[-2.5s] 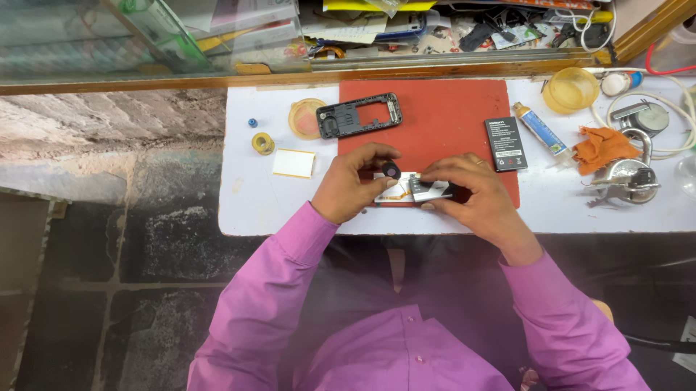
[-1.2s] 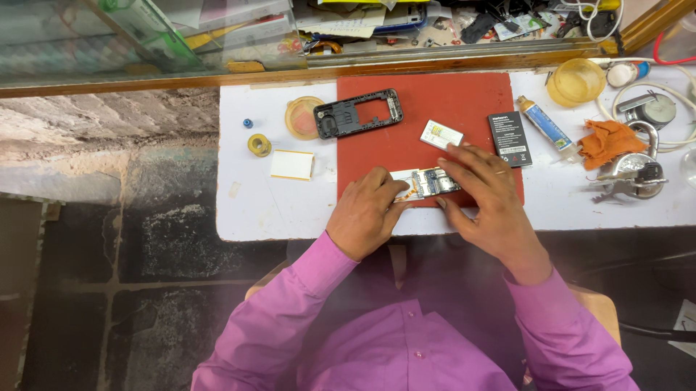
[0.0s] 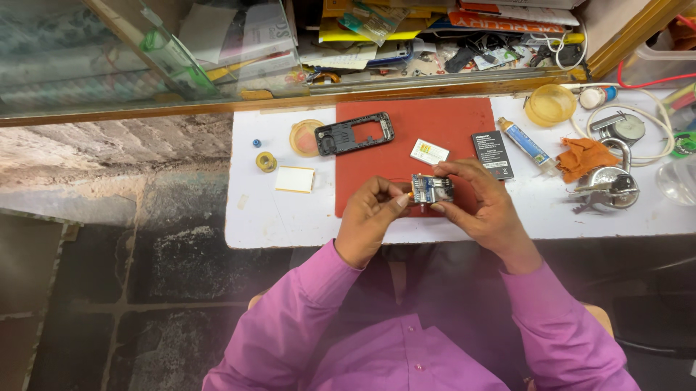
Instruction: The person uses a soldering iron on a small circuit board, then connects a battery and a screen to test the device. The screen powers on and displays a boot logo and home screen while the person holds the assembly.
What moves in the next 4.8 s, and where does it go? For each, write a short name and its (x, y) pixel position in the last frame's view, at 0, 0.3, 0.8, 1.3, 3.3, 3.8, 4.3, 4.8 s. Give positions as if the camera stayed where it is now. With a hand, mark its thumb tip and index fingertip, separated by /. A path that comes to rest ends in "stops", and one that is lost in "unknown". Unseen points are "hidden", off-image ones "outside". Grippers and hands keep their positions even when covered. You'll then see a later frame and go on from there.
left hand: (405, 196)/(402, 193) (388, 192)/(388, 193) (397, 204)/(394, 200) (401, 200)/(393, 196) (387, 209)/(385, 202) (384, 211)/(386, 196) (391, 210)/(391, 201) (394, 211)/(395, 200)
right hand: (434, 208)/(439, 167) (416, 223)/(420, 184) (432, 208)/(426, 186) (434, 203)/(428, 184) unknown

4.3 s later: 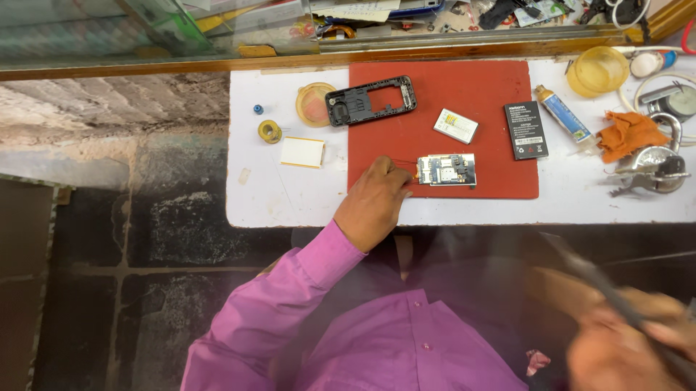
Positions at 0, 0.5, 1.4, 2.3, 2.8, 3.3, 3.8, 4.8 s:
soldering iron: hidden (513, 265) (509, 249) (506, 242) (506, 242) (509, 242) (509, 242) (520, 247)

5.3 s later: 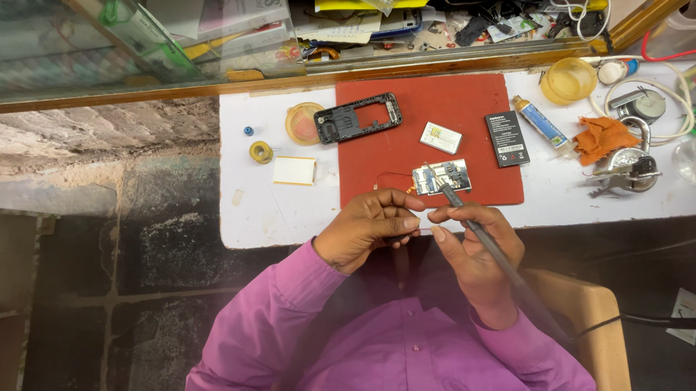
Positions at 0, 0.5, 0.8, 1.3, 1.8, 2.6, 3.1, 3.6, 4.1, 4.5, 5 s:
soldering iron: (495, 252) (492, 252) (492, 258) (494, 263) (492, 255) (513, 254) (504, 255) (501, 253) stops
left hand: (411, 221)/(418, 207) (424, 228)/(423, 215) (414, 225)/(420, 230) (417, 224)/(418, 227) (417, 224)/(413, 227) (415, 197)/(402, 202) (415, 195)/(403, 199) (414, 195)/(403, 201) (411, 195)/(403, 199) stops
right hand: (438, 233)/(453, 212) (440, 225)/(453, 211) (439, 225)/(455, 213) (440, 227)/(455, 216) (437, 225)/(450, 212) (480, 226)/(482, 213) (461, 230)/(471, 220) (457, 226)/(467, 217) (457, 221)/(463, 214) stops

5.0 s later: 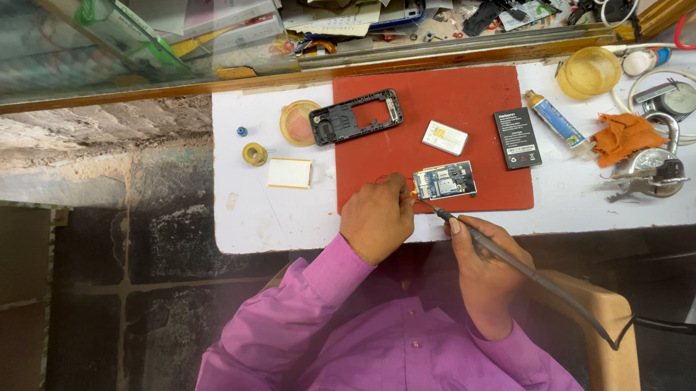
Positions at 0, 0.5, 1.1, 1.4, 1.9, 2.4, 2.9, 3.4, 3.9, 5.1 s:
soldering iron: (506, 256) (505, 256) (510, 259) (518, 265) (524, 256) (517, 260) (519, 262) (516, 262) (509, 262) (504, 261)
left hand: (406, 198)/(401, 200) (405, 199)/(400, 198) (405, 199)/(400, 198) (407, 199)/(401, 199) (412, 201)/(402, 205) (412, 211)/(409, 191) (411, 210)/(408, 201) stops
right hand: (457, 223)/(464, 216) (456, 224)/(464, 216) (462, 226)/(468, 220) (478, 232)/(485, 228) (483, 229)/(486, 218) (469, 234)/(479, 222) (472, 235)/(482, 222) (468, 235)/(478, 223) (459, 233)/(468, 221) (450, 228)/(460, 218)

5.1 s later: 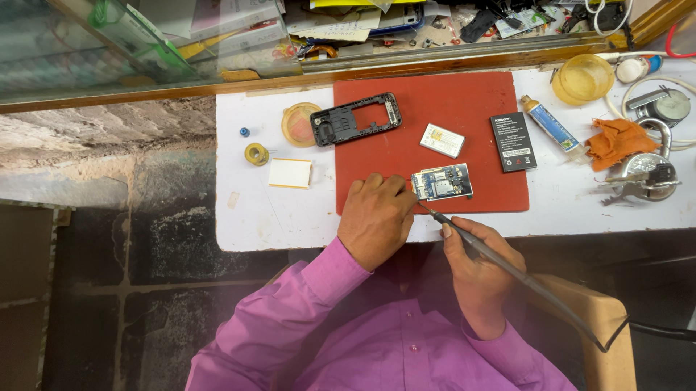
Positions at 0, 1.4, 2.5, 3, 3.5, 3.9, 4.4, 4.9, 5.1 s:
phone circuit board with screen: (442, 182) (442, 182) (442, 182) (442, 182) (442, 182) (442, 182) (442, 182) (442, 182) (454, 171)
soldering iron: (500, 261) (500, 261) hidden hidden outside outside hidden hidden hidden
left hand: (407, 209)/(407, 204) (407, 206)/(408, 203) (405, 207)/(408, 203) (400, 201)/(396, 192) (418, 216)/(421, 204) (401, 227)/(400, 215) (417, 238)/(417, 224) (442, 200)/(434, 178) (452, 181)/(450, 150)
right hand: (448, 228)/(458, 218) (448, 230)/(456, 220) (484, 275)/(486, 264) outside outside outside unknown

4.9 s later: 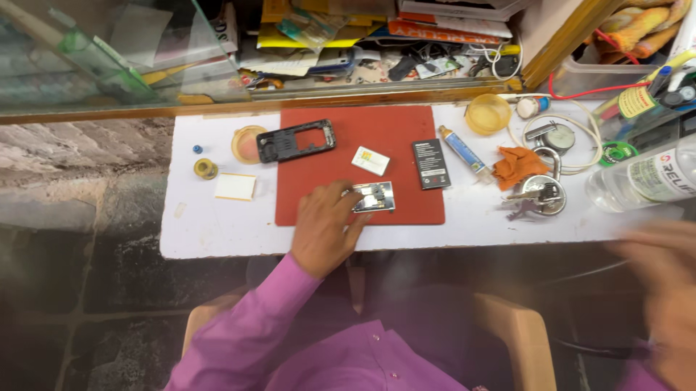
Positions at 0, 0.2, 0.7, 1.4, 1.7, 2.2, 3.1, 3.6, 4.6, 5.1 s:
phone circuit board with screen: (372, 197) (382, 196) (381, 204) (359, 169) (360, 162) (349, 156) (358, 160) (357, 143) (355, 150) (361, 154)
white phone battery: (371, 161) (371, 161) (379, 161) (411, 147) (410, 166) (368, 190) (368, 193) (402, 185) (357, 157) (360, 159)
small round black speaker: hidden hidden hidden (341, 230) (375, 220) (369, 216) (375, 214) (376, 189) (378, 198) (379, 204)
left hand: (366, 217)/(359, 198) (378, 204)/(375, 177) (374, 210)/(375, 176) (353, 174)/(352, 164) (354, 166)/(357, 152) (347, 165)/(332, 129) (355, 165)/(343, 161) (351, 141)/(356, 144) (349, 152)/(361, 145) (357, 162)/(364, 146)
right hand: (633, 245)/(646, 230) (420, 190)/(421, 175) (383, 172)/(380, 155) (410, 152)/(415, 132) (417, 170)/(416, 153) (375, 183)/(367, 179) (373, 189)/(370, 182) (414, 184)/(413, 176) (352, 184)/(343, 162) (359, 189)/(360, 171)

